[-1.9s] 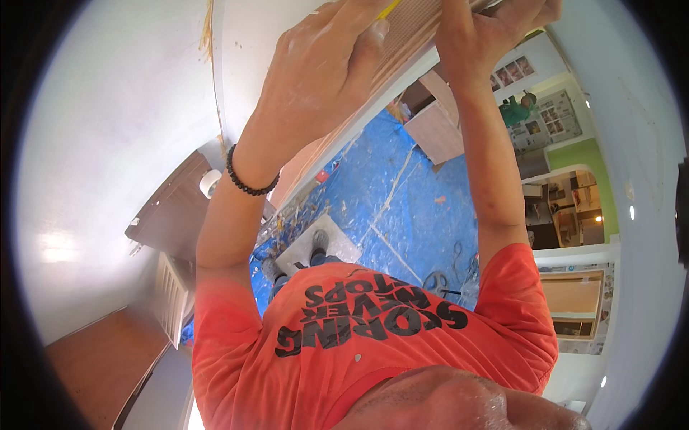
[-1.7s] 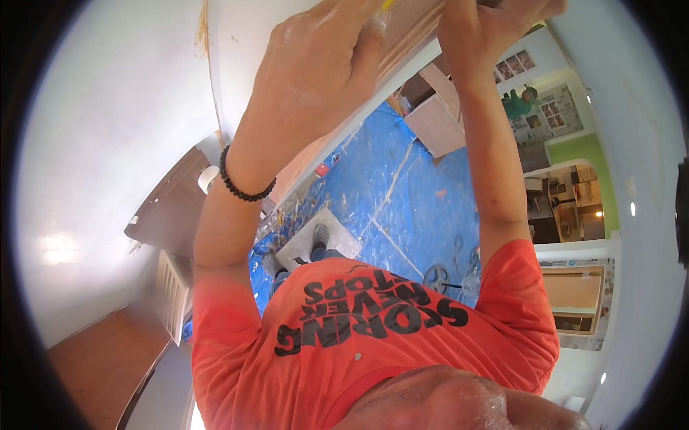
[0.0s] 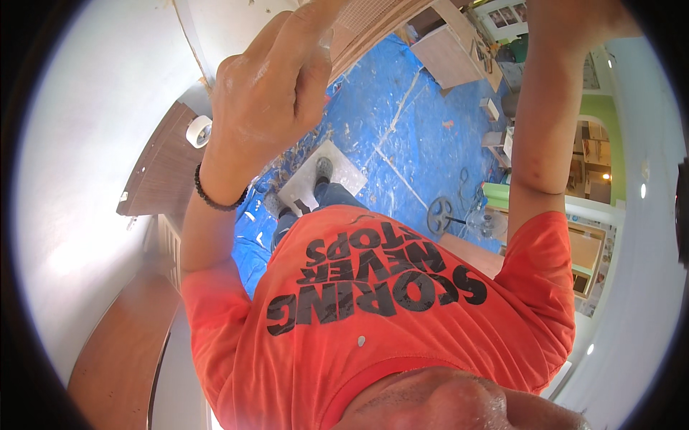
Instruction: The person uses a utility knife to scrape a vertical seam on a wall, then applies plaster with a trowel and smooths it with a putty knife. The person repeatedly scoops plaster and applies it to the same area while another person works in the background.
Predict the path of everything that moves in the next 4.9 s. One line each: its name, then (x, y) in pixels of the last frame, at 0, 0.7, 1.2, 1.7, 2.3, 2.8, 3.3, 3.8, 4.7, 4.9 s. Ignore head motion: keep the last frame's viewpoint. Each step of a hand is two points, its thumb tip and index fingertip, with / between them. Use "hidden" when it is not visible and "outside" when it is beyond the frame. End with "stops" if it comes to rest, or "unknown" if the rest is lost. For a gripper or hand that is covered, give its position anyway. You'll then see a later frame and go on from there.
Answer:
yellow utility knife: hidden hidden outside outside (148, 98) hidden hidden hidden hidden hidden
left hand: (304, 40)/outside (285, 99)/(297, 61) outside outside (243, 101)/(216, 80) unknown

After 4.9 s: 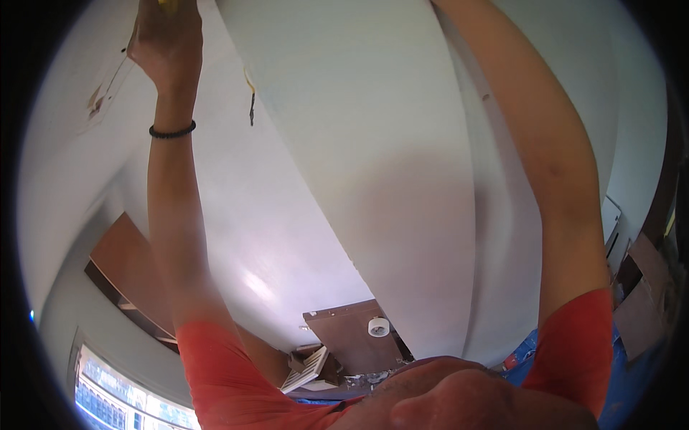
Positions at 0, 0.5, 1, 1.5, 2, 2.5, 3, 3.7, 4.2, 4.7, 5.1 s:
yellow utility knife: (168, 4) outside outside outside outside outside outside outside outside hidden hidden

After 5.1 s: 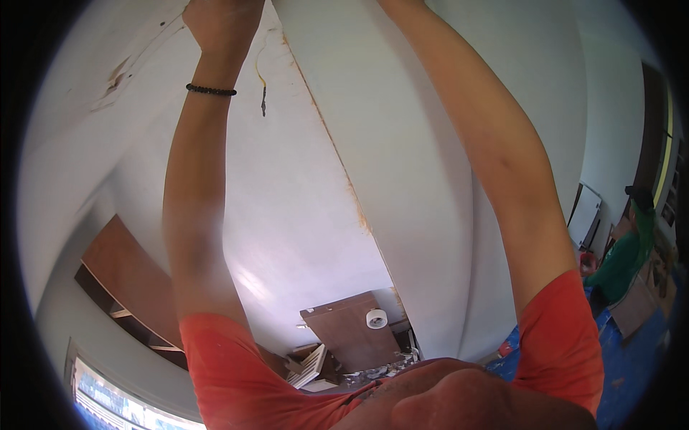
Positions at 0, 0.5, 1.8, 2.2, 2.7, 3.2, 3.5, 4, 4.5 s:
yellow utility knife: hidden hidden outside outside outside (227, 53) (192, 149) (373, 416) outside
left hand: outside outside outside outside outside (236, 45)/(223, 53) (227, 141)/(218, 144) (362, 406)/(370, 407) (375, 428)/(386, 428)
right hand: outside outside outside outside outside outside outside (475, 316)/(476, 298) (444, 318)/(441, 304)

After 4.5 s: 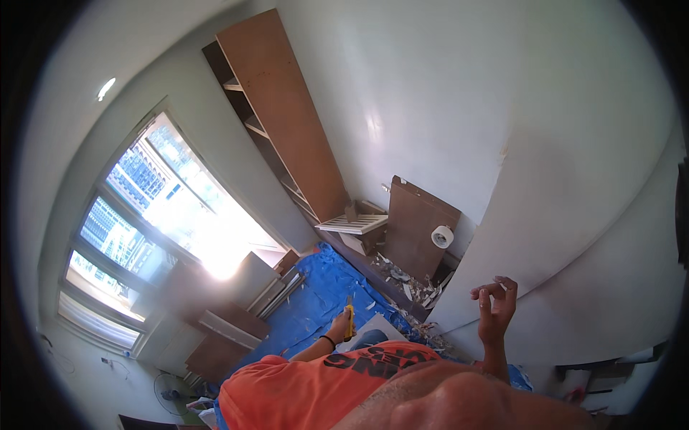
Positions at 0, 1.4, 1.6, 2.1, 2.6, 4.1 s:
yellow utility knife: (349, 319) (362, 286) (368, 291) (303, 358) (314, 369) hidden
left hand: (347, 310)/(353, 318) (356, 299)/(360, 287) (366, 308)/(366, 290) (310, 372)/(304, 365) (313, 361)/(316, 364) outside
right hand: (482, 290)/(493, 278) (359, 288)/(356, 292) (366, 293)/(364, 299) (445, 321)/(447, 319) (450, 387)/(452, 393) (483, 415)/(483, 416)

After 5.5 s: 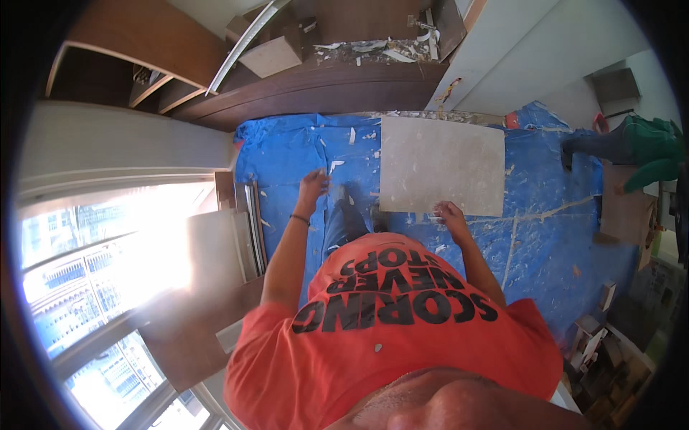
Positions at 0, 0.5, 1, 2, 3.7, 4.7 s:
metal plaster scraper blade: hidden hidden hidden (546, 318) (619, 323) (589, 337)
wide metal plaster trowel blade: hidden hidden hidden (521, 342) (578, 368) (587, 361)
left hand: (323, 170)/(327, 171) (377, 74)/(370, 70) (374, 71)/(376, 71) (548, 310)/(544, 313) (619, 323)/(619, 319) (590, 335)/(588, 337)
right hand: (439, 209)/(437, 204) (402, 327)/(402, 329) (389, 298)/(388, 295) (518, 342)/(516, 339) (577, 372)/(577, 369) (585, 366)/(583, 362)

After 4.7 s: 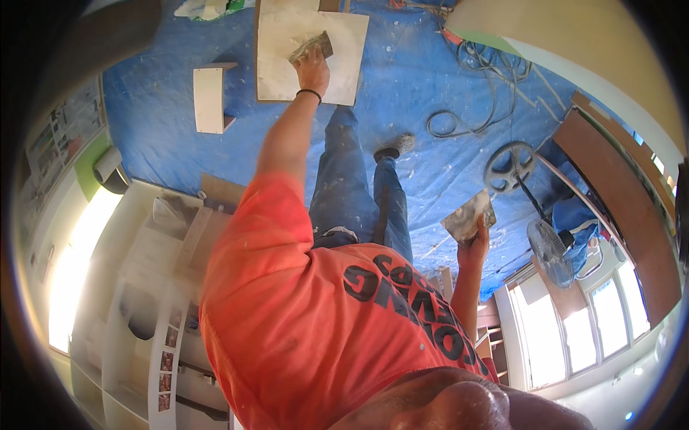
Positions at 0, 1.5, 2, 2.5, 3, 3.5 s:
metal plaster scraper blade: (313, 47) (300, 47) (332, 62) (436, 275) (407, 336) (424, 361)
wide metal plaster trowel blade: (469, 217) (455, 88) (485, 163) (479, 298) (395, 349) (425, 345)
left hand: (317, 60)/(316, 46) (294, 66)/(299, 49) (322, 74)/(331, 63) (432, 272)/(450, 261) (422, 342)/(429, 333) (409, 360)/(414, 367)
right hand: (485, 217)/(476, 206) (488, 84)/(465, 67) (507, 170)/(496, 146) (483, 318)/(495, 297) (402, 359)/(401, 339) (420, 349)/(431, 341)

